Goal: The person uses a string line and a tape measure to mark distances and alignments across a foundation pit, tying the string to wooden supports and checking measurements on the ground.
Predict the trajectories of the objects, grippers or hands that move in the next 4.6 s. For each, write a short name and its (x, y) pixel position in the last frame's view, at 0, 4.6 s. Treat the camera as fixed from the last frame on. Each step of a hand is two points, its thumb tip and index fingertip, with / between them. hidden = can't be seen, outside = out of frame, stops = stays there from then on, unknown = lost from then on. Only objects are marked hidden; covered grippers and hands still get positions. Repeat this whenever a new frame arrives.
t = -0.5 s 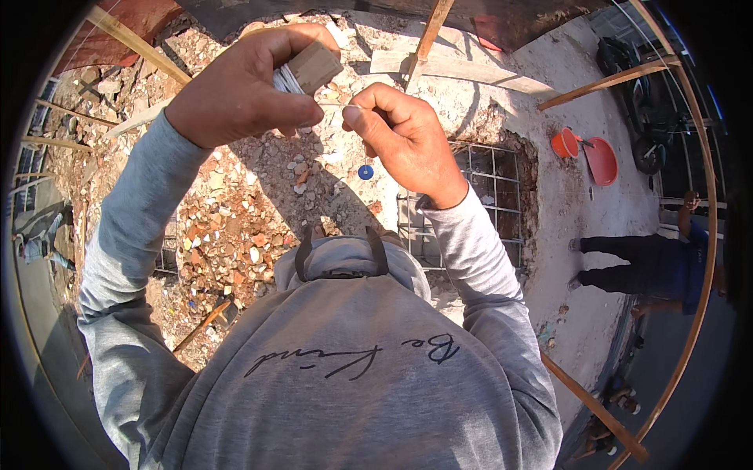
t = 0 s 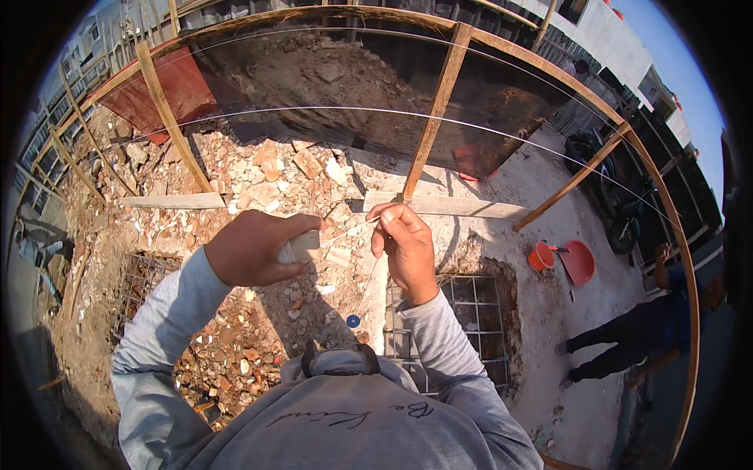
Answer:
blue plumb bob: (353, 321) (346, 287)
left hand: (299, 254)/(312, 218) (372, 159)/(367, 136)
right hand: (383, 214)/(373, 223) (379, 174)/(374, 166)

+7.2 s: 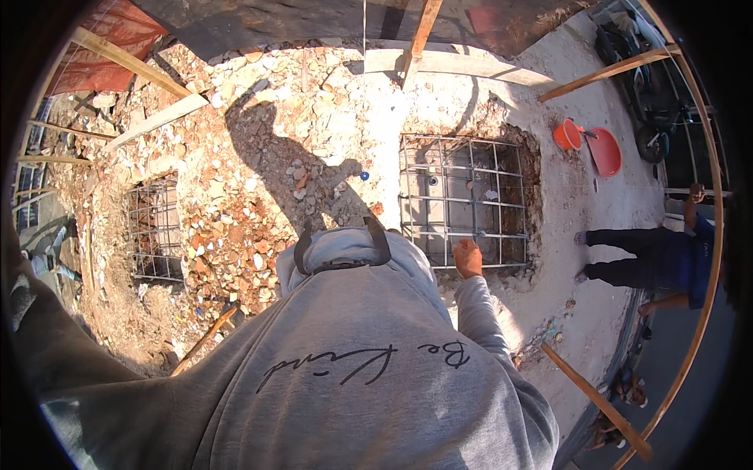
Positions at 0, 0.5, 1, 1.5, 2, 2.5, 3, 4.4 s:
wooden spool of white string: hidden hidden hidden hidden hidden (69, 324) (286, 260) (300, 241)
blue plumb bob: hidden (357, 166) (349, 185) (351, 171) (387, 170) (370, 172) (361, 180) (396, 188)
right hand: (454, 246)/(462, 241) (453, 240)/(460, 235) (459, 240)/(467, 234) (458, 248)/(467, 242) (447, 246)/(454, 239) (408, 233)/(412, 227) (363, 196)/(372, 190) (387, 184)/(397, 189)

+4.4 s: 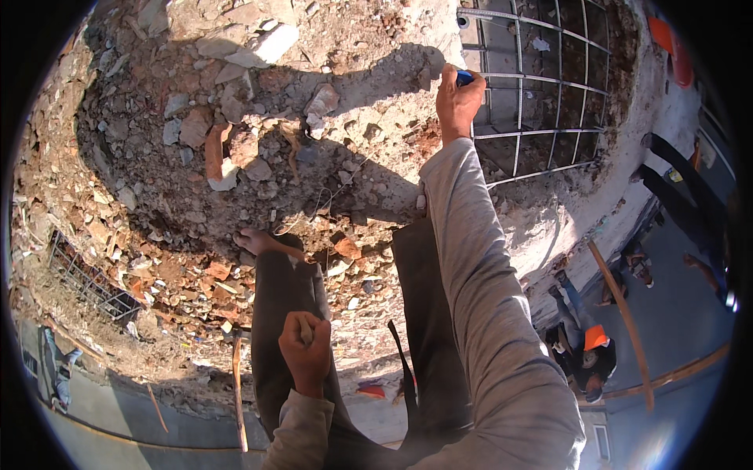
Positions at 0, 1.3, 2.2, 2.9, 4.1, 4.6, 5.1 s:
wooden spool of white string: (305, 333) (301, 323) (295, 326) (290, 326) (291, 338) (307, 327) (264, 431)
blue plumb bob: (464, 79) (310, 129) (365, 87) (323, 107) (401, 72) (366, 181) (587, 266)
left hand: (322, 321)/(315, 327) (313, 315)/(312, 319) (312, 318)/(309, 322) (308, 315)/(305, 323) (313, 324)/(304, 335) (321, 317)/(316, 331) (258, 424)/(269, 431)
right hand: (442, 69)/(462, 75) (312, 121)/(337, 116) (339, 87)/(366, 85) (299, 103)/(329, 97) (359, 70)/(386, 77) (338, 204)/(346, 189) (586, 256)/(581, 255)

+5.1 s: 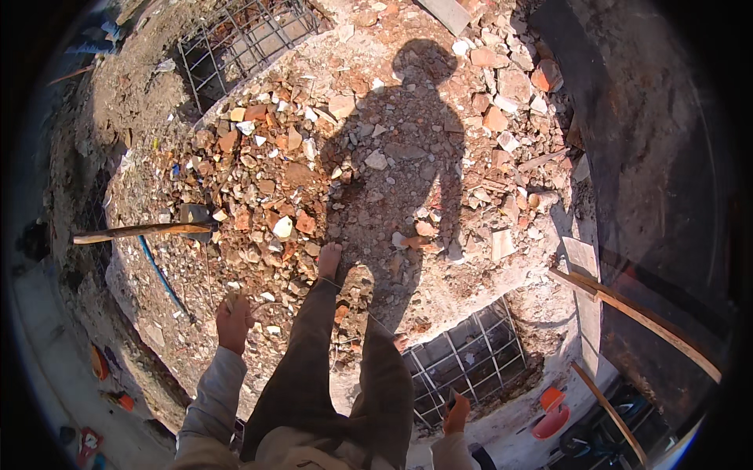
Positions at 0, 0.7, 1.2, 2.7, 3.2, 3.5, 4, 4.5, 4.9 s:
wooden spool of white string: (232, 304) hidden (103, 209) hidden (79, 314) (166, 186) (228, 158) (152, 273) (177, 240)
blue plumb bob: (451, 404) (491, 294) (352, 166) (177, 173) stops
hoe with wooden handle: (153, 229) (153, 229) (153, 229) (141, 218) (235, 73) (278, 45) (266, 77) (220, 150) (236, 127)
right hand: (458, 394)/(454, 396) (481, 269)/(479, 279) (262, 144)/(278, 129) (140, 226)/(142, 230) (216, 101)/(244, 79) (262, 59)/(285, 42) (254, 100)/(274, 78) (173, 204)/(196, 182) (204, 172)/(232, 153)

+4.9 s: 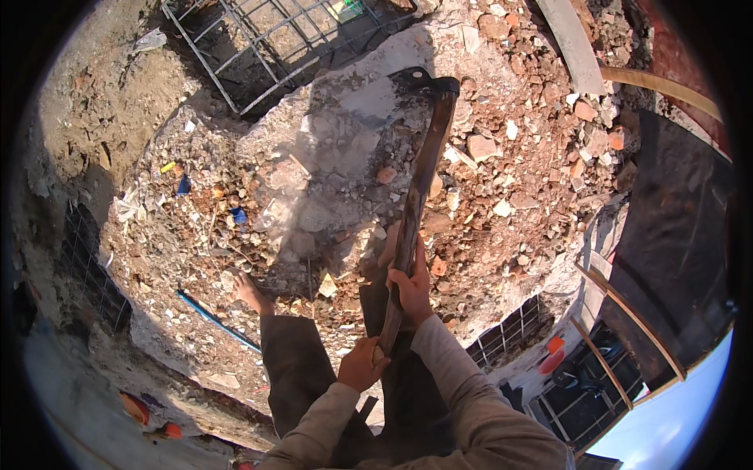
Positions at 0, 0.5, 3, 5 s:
wooden spool of white string: (376, 355) (359, 321) hidden hidden
blue plumb bob: (238, 215) (238, 215) hidden (664, 103)
left hand: (389, 361)/(378, 340) (372, 330)/(363, 313) unknown
right hand: (394, 272)/(418, 236) (390, 241)/(416, 216) unknown

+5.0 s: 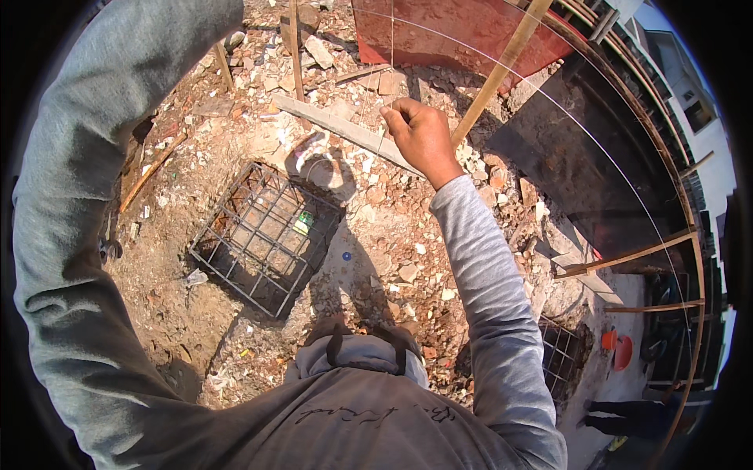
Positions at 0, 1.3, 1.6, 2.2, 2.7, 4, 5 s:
blue plumb bob: (346, 255) hidden (360, 250) (363, 251) (360, 244) (363, 258) (366, 249)
right hand: (387, 111)/(394, 115) (428, 77)/(429, 61) (426, 66)/(433, 52) (398, 54)/(391, 63) (386, 64)/(380, 67) (459, 113)/(461, 102) (476, 125)/(473, 121)

